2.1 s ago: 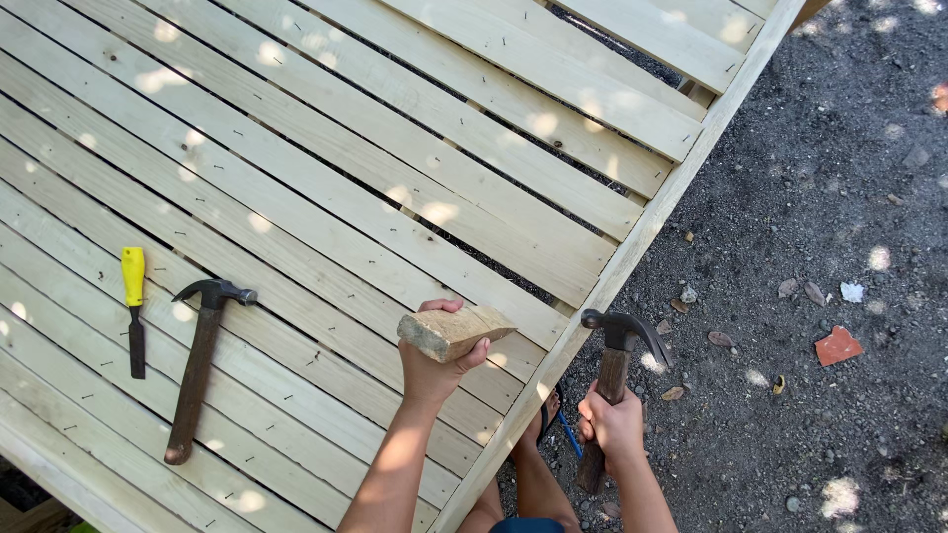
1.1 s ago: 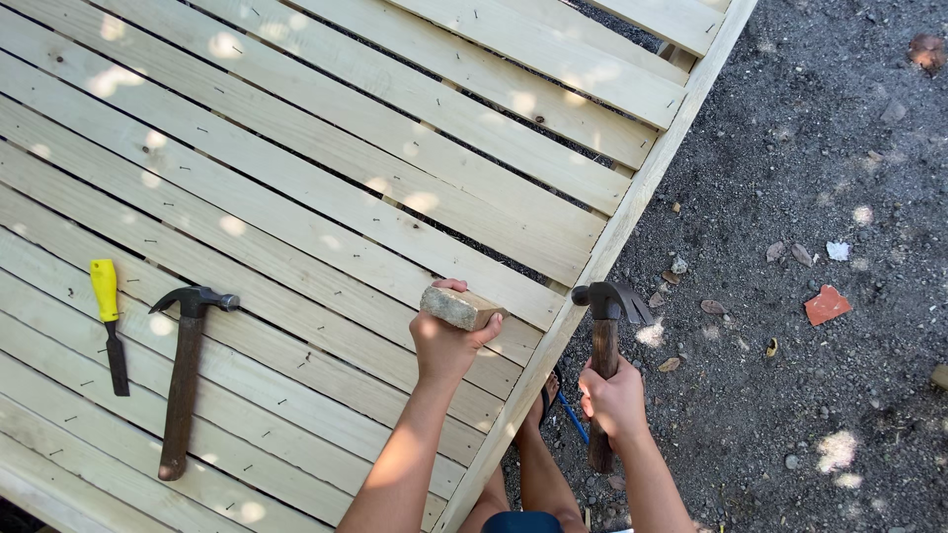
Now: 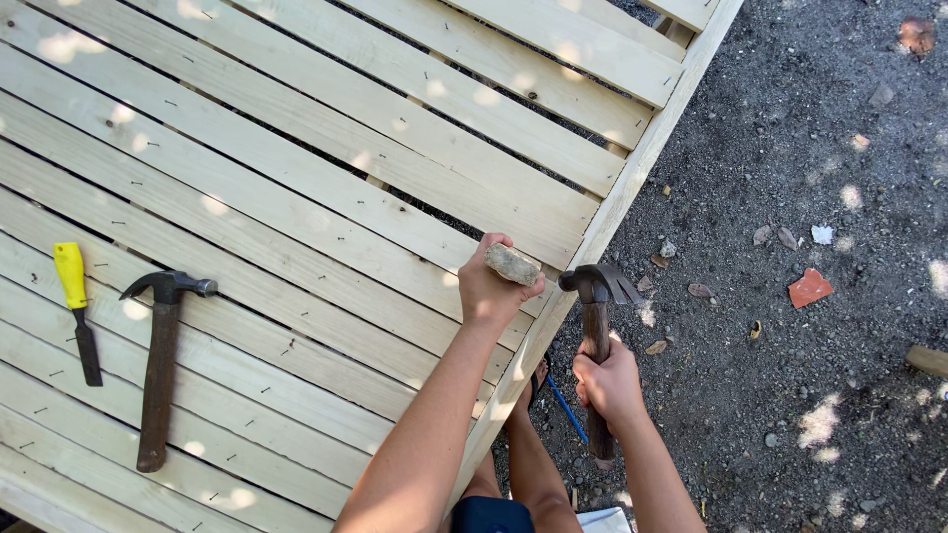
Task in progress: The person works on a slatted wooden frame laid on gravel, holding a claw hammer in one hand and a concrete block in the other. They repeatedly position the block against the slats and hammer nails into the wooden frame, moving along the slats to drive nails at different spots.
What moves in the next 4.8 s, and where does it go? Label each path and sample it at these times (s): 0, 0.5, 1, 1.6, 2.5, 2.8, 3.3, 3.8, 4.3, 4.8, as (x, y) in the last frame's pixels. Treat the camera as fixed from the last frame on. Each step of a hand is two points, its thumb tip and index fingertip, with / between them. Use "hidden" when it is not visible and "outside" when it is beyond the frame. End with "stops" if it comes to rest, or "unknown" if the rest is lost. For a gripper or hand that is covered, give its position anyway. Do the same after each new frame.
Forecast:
claw hammer with dark wooden handle: (595, 338) (589, 338) (565, 363) (560, 373) (566, 370) (570, 378) (546, 368) (539, 372) (553, 359) (547, 359)
wedge-shaped wooden block: (511, 266) (398, 267) (367, 308) stops
left hand: (543, 277)/(516, 251) (428, 272)/(393, 243) (521, 306)/(529, 254) (509, 300)/(522, 263) (519, 301)/(528, 264) stops
right hand: (576, 360)/(581, 358) (567, 360)/(572, 356) (534, 381)/(541, 375) (527, 382)/(534, 380) (531, 380)/(540, 374) (531, 385)/(541, 380) (513, 374)/(522, 372) (508, 383)/(517, 378) (520, 362)/(528, 363) (516, 367)/(522, 367)

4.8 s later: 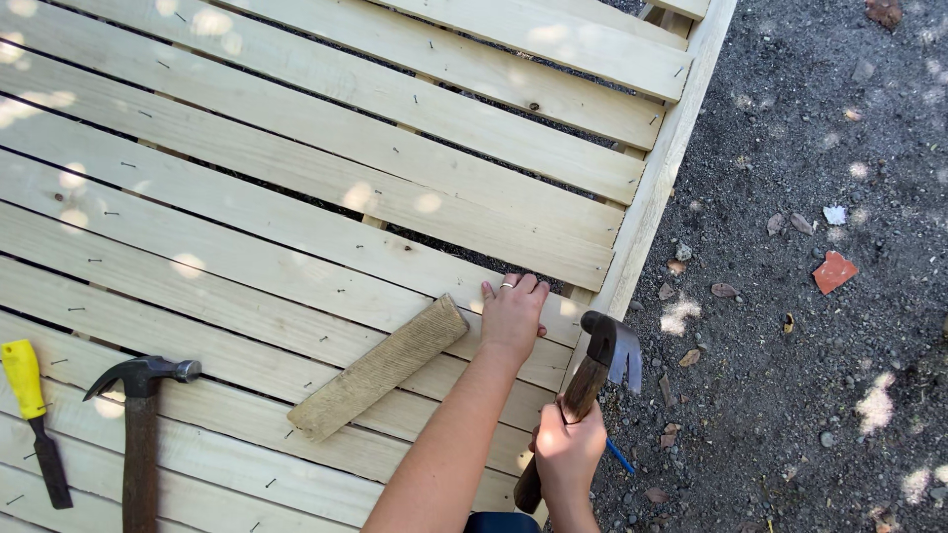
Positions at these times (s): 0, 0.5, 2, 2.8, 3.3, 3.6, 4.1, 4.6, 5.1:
claw hammer with dark wooden handle: (582, 391) (605, 400) (585, 378) (552, 377) (577, 370) (619, 334) (673, 227) (689, 253) (613, 283)
wedge-shaped wooden block: (378, 367) (378, 367) (378, 367) (383, 367) (471, 192) (515, 199) (572, 185) (559, 208) (543, 198)
left hand: (538, 332)/(542, 291) (542, 332)/(544, 291) (542, 307)/(557, 291) (427, 375)/(405, 317) (512, 225)/(456, 190) (553, 222)/(499, 198) (576, 224)/(532, 187) (570, 235)/(524, 201) (562, 230)/(516, 192)
right hand: (550, 405)/(556, 404) (563, 405)/(573, 403) (550, 391)/(553, 399) (522, 376)/(522, 382) (549, 388)/(551, 394) (591, 357)/(595, 351) (639, 259)/(648, 234) (660, 296)/(661, 267) (612, 267)/(598, 290)

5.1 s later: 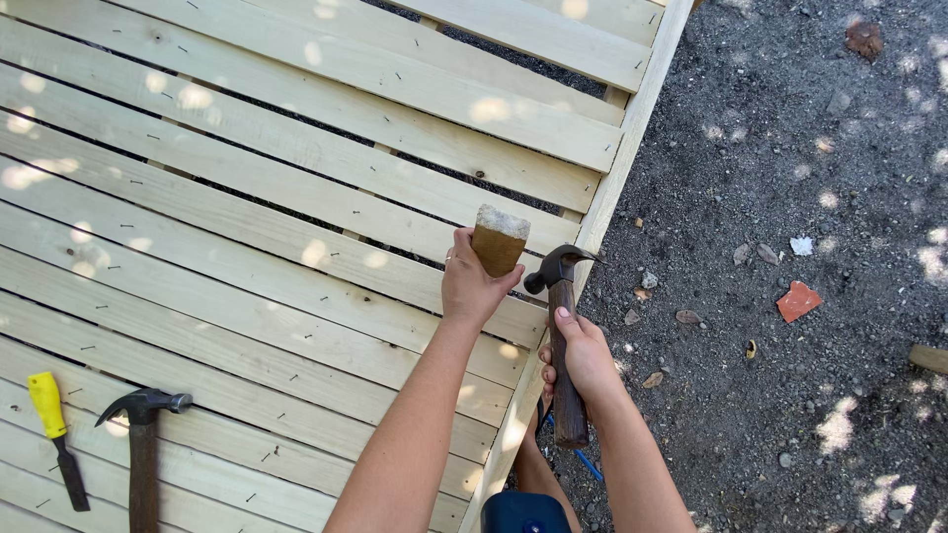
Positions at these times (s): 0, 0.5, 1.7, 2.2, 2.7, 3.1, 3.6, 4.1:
claw hammer with dark wooden handle: (563, 323) (535, 373) (558, 305) (506, 325) (639, 342) (614, 374) (583, 369) (562, 375)
wedge-shaped wooden block: (498, 246) (449, 216) (411, 243) (437, 256) (436, 260) (443, 272) stops
left hand: (523, 268)/(479, 234) (492, 224)/(432, 202) (462, 255)/(413, 225) (475, 270)/(430, 237) (465, 272)/(425, 241) (493, 332)/(491, 314) (519, 317)/(513, 286) (516, 311)/(510, 287)
right hand: (561, 309)/(550, 328) (528, 349)/(519, 373) (553, 306)/(531, 302) (491, 329)/(479, 313) (649, 336)/(612, 331) (622, 373)/(595, 366) (585, 372)/(564, 361) (563, 378)/(547, 367)

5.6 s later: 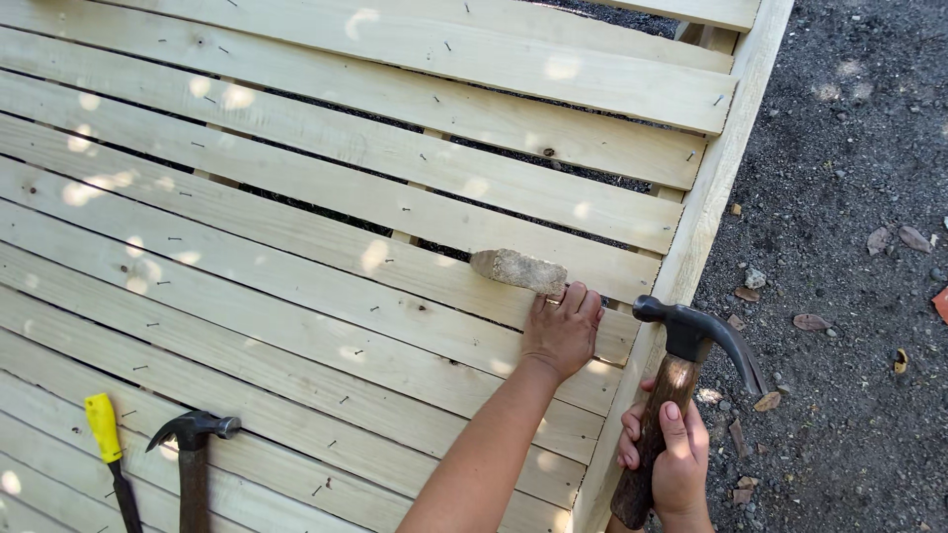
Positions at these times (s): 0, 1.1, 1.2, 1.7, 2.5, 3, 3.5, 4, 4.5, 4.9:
claw hammer with dark wooden handle: (670, 394) (681, 437) (666, 438) (621, 431) (648, 440) (630, 435) (623, 416) (637, 415) (649, 420) (634, 419)
left hand: (600, 314)/(593, 307) (592, 314)/(585, 306) (592, 314)/(584, 306) (595, 315)/(588, 308) (608, 315)/(602, 310) (608, 317)/(603, 312) (603, 317)/(616, 298) (604, 314)/(617, 302) stops
right hand: (670, 400)/(646, 387) (638, 457)/(660, 424) (623, 453)/(645, 425) (599, 442)/(604, 432) (616, 452)/(631, 429) (602, 443)/(614, 422) (599, 414)/(609, 419) (621, 414)/(619, 410) (622, 420)/(620, 413) (605, 418)/(606, 412)

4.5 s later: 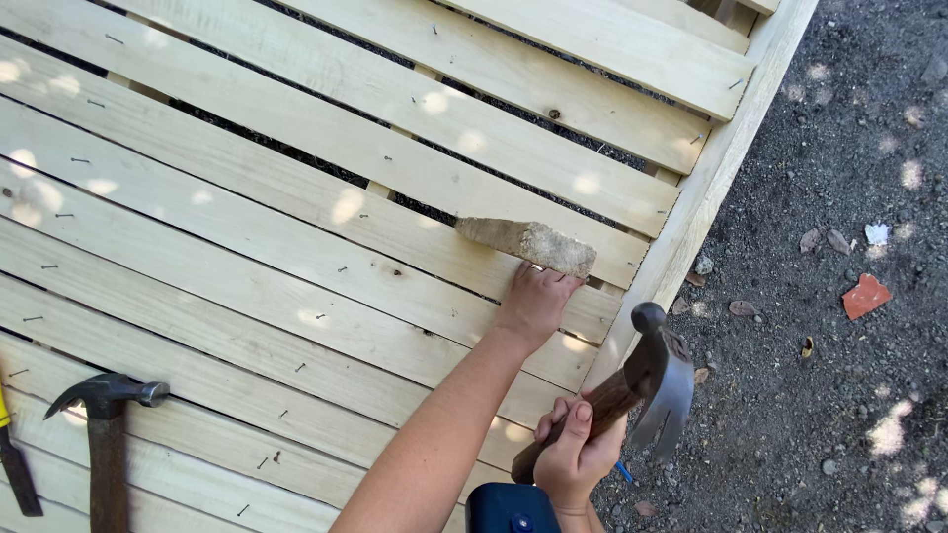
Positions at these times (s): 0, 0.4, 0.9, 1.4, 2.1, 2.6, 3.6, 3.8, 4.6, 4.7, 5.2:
claw hammer with dark wooden handle: (610, 397) (596, 395) (626, 379) (644, 366) (513, 362) (495, 350) (538, 358) (581, 340) (611, 326) (618, 326) (638, 301)
wedge-shaped wooden block: (529, 243) (529, 243) (529, 243) (529, 243) (529, 243) (529, 243) (529, 243) (529, 243) (353, 306) (337, 335) (324, 344)
left hand: (567, 288)/(582, 279) (574, 289)/(582, 283) (536, 287)/(554, 273) (554, 258)/(566, 226) (518, 336)/(525, 364) (519, 349)/(500, 343) (521, 354)/(529, 334) (489, 287)/(456, 286) (384, 306)/(341, 277) (371, 325)/(314, 297) (540, 301)/(545, 211)
right hand: (586, 396)/(582, 388) (570, 393)/(569, 387) (603, 378)/(599, 386) (613, 375)/(616, 373) (554, 413)/(543, 396) (628, 364)/(622, 345) (515, 405)/(543, 334) (553, 372)/(567, 321) (589, 362)/(595, 307) (594, 361)/(600, 306) (606, 298)/(616, 289)

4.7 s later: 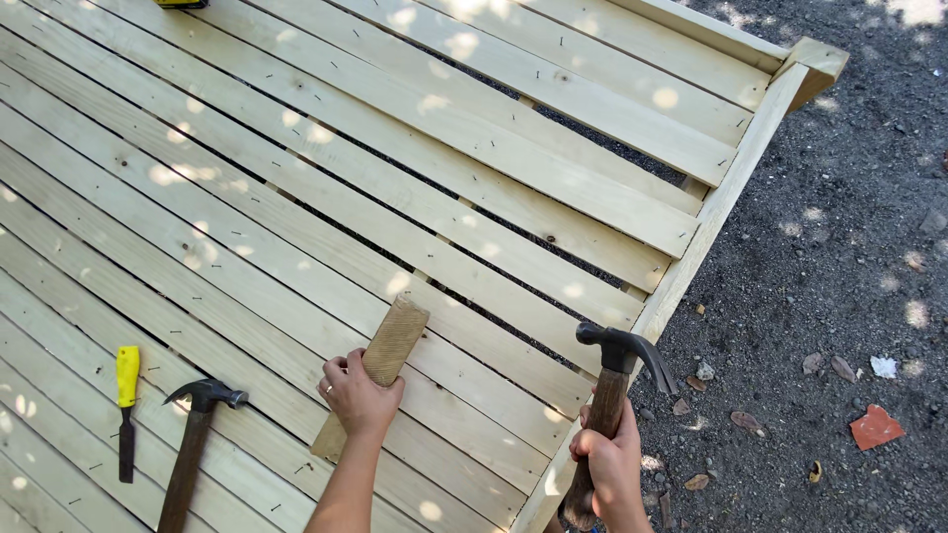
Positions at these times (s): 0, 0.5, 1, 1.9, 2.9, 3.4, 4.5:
claw hammer with dark wooden handle: (604, 410) (626, 391) (639, 402) (649, 406) (642, 405) (636, 448) (576, 467)
left hand: (399, 376)/(359, 346) (543, 379)/(555, 302) (558, 340)/(557, 307) (567, 341)/(563, 315) (560, 341)/(555, 317) stops
right hand: (579, 438)/(592, 391) (598, 384)/(609, 378) (611, 395)/(617, 397) (620, 403)/(626, 403) (613, 402)/(621, 401) (608, 437)/(618, 434) (558, 460)/(558, 456)

